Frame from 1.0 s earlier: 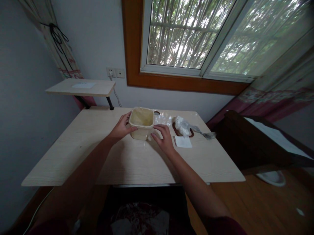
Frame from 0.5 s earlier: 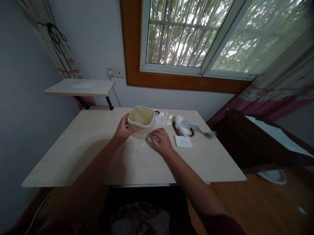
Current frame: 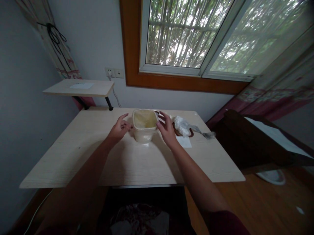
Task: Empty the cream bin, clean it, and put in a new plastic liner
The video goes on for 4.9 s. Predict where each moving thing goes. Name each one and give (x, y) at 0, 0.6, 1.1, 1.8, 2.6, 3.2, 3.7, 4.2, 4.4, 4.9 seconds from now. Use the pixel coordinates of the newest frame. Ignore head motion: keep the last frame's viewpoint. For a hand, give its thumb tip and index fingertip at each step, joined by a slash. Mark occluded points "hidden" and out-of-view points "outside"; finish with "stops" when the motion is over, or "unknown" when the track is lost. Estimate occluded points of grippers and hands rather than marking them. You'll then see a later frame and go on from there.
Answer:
cream bin with clear liner: (145, 125) (143, 126) (143, 126) (143, 126) (144, 127) (149, 133) (151, 134) (152, 134) (152, 134) (149, 133)
left hand: (131, 125)/(128, 114) (139, 131)/(130, 111) (141, 137)/(129, 114) (126, 121)/(126, 119) (134, 127)/(130, 130) (142, 141)/(140, 141) (144, 148)/(143, 148) (146, 146)/(143, 146) (144, 142)/(142, 143) (140, 136)/(135, 137)
right hand: (157, 123)/(160, 113) (147, 133)/(150, 121) (147, 136)/(148, 127) (162, 126)/(161, 119) (154, 132)/(157, 121) (148, 134)/(144, 131) unknown

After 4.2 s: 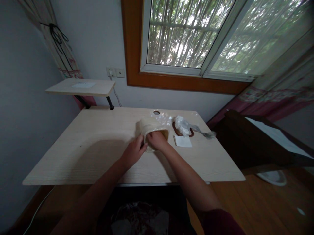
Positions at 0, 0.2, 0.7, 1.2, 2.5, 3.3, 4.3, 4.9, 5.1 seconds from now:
cream bin with clear liner: (153, 133) (152, 133) (149, 132) (145, 134) (141, 143) (142, 141) (142, 137) (138, 141) (138, 141)
left hand: (146, 144)/(144, 145) (145, 141)/(142, 142) (140, 135)/(135, 136) (130, 117)/(131, 117) (140, 121)/(138, 110) (132, 124)/(133, 118) (136, 126)/(136, 122) (133, 128)/(136, 127) (133, 128)/(137, 128)
right hand: (148, 133)/(144, 133) (150, 138)/(145, 136) (160, 131)/(163, 129) (157, 129)/(158, 130) (152, 133)/(153, 134) (154, 133)/(155, 134) (154, 133)/(155, 133) (153, 132)/(153, 130) (151, 138)/(152, 132)

